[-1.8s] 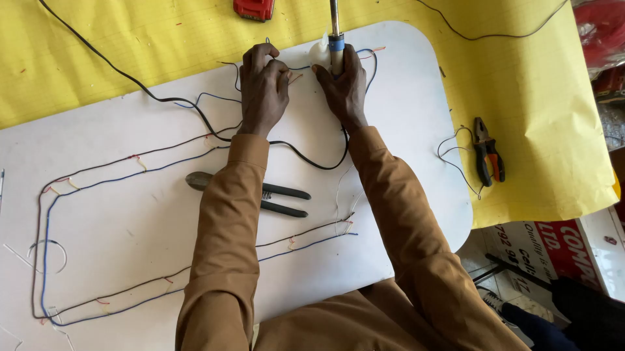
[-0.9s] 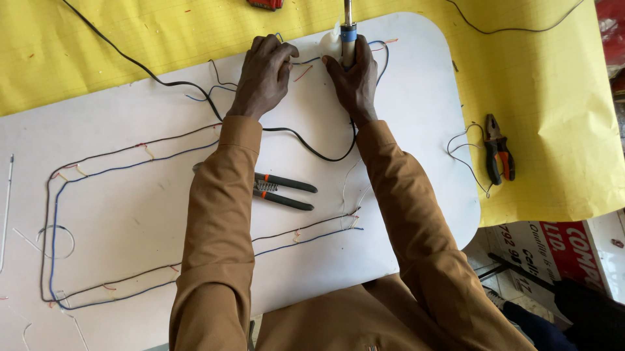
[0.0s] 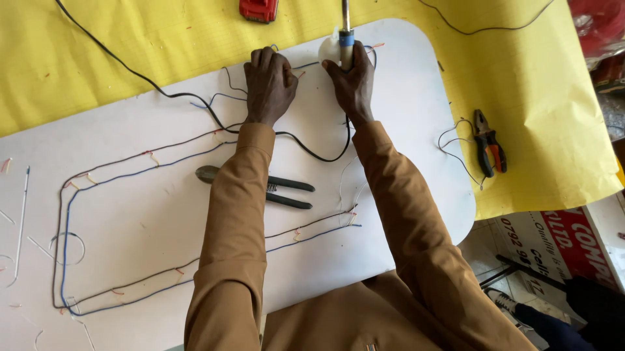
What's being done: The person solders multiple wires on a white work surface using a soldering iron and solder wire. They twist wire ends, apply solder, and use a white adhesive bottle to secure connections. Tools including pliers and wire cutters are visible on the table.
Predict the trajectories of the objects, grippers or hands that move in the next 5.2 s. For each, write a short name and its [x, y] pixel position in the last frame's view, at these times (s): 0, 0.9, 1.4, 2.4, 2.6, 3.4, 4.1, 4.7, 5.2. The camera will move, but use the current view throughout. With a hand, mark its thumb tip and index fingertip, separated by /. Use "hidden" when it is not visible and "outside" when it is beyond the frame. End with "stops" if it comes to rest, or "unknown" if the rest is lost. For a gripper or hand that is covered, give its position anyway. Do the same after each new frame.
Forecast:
blue and grey soldering iron: [346, 39] [436, 63] [328, 106] [344, 108] [326, 120] [314, 117] stops
left hand: [287, 74]/[284, 72] [286, 70]/[285, 68] [285, 59]/[284, 61] [291, 45]/[292, 40] [277, 59]/[283, 65] [276, 64]/[282, 72] [281, 62]/[283, 70] stops
right hand: [325, 62]/[342, 61] [407, 77]/[421, 63] [321, 124]/[322, 119] [338, 122]/[334, 124] [324, 136]/[323, 133] [313, 134]/[318, 140] stops

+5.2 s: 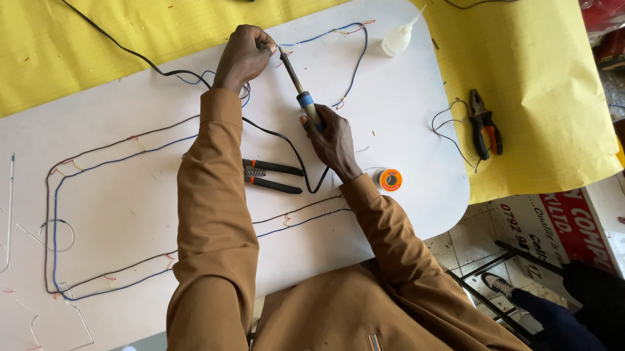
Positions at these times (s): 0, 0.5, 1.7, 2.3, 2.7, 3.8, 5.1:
blue and grey soldering iron: [305, 98] [307, 99] [430, 20] [256, 146] stops
thin blue wire: [297, 43] [297, 42] [296, 42] [294, 43] [295, 42] [277, 41] [279, 49]
right hand: [304, 118]/[308, 123] [304, 115]/[308, 123] [396, 36]/[400, 19] [259, 133]/[251, 133] [287, 82]/[276, 76] [279, 43]/[278, 37] [284, 51]/[282, 47]

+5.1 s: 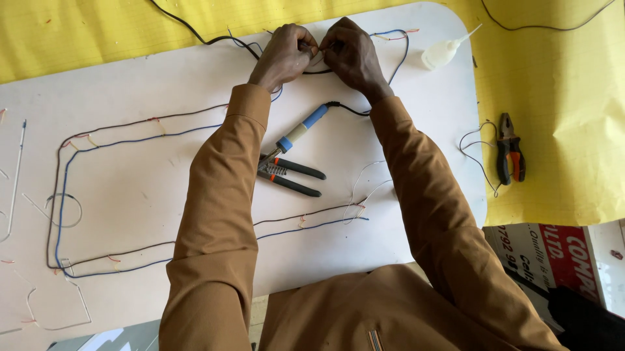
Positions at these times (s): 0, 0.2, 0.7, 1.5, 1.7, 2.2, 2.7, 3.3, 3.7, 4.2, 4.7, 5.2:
thin blue wire: [320, 48] [320, 47] [322, 48] [327, 52] [328, 51] [325, 49] [336, 40] [324, 40] [319, 36] [321, 44] [324, 42] [326, 43]
left hand: [309, 52]/[317, 56] [309, 53]/[317, 55] [309, 54]/[316, 51] [312, 53]/[321, 57] [311, 55]/[322, 58] [310, 52]/[323, 53] [314, 44]/[328, 38] [315, 38]/[315, 39] [306, 36]/[313, 34] [313, 47]/[314, 45] [313, 43]/[315, 46] [322, 44]/[321, 45]
right hand: [326, 52]/[324, 47] [326, 50]/[323, 47] [326, 52]/[327, 48] [331, 58]/[335, 54] [337, 59]/[334, 54] [333, 55]/[328, 51] [336, 45]/[335, 50] [327, 47]/[327, 42] [325, 46]/[327, 44] [327, 44]/[327, 30] [327, 48]/[339, 34] [323, 45]/[334, 30]

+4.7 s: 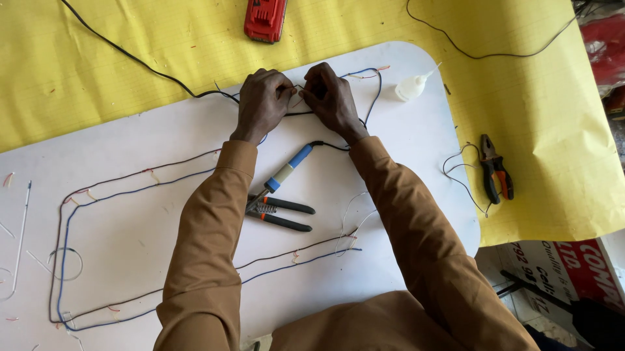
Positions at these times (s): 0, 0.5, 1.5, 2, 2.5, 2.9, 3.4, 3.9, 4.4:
left hand: [290, 87]/[291, 90] [297, 89]/[296, 89] [292, 85]/[296, 87] [293, 80]/[298, 86] [291, 82]/[296, 84] [286, 79]/[290, 71] [292, 88]/[299, 84] [290, 88]/[293, 87] [289, 91]/[289, 92]

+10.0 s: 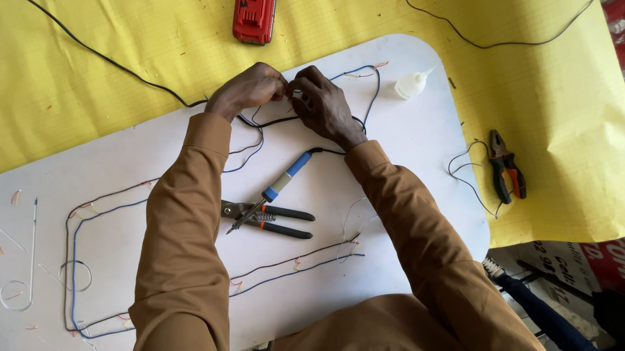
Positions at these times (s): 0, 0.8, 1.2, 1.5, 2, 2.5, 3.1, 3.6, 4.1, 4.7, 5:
left hand: [279, 93]/[274, 98] [289, 98]/[291, 98] [286, 86]/[287, 94] [282, 79]/[276, 82] [286, 93]/[288, 93] [282, 98]/[278, 97] [287, 87]/[282, 95] [292, 89]/[287, 90] [283, 93]/[286, 90] [285, 96]/[286, 94] [284, 97]/[287, 96]
right hand: [291, 97]/[289, 92] [296, 83]/[294, 80] [297, 93]/[294, 90] [296, 94]/[294, 90] [299, 94]/[296, 92] [300, 93]/[296, 92] [297, 91]/[297, 91] [300, 91]/[297, 94] [299, 91]/[296, 91] [298, 94]/[298, 94] [300, 98]/[294, 92]

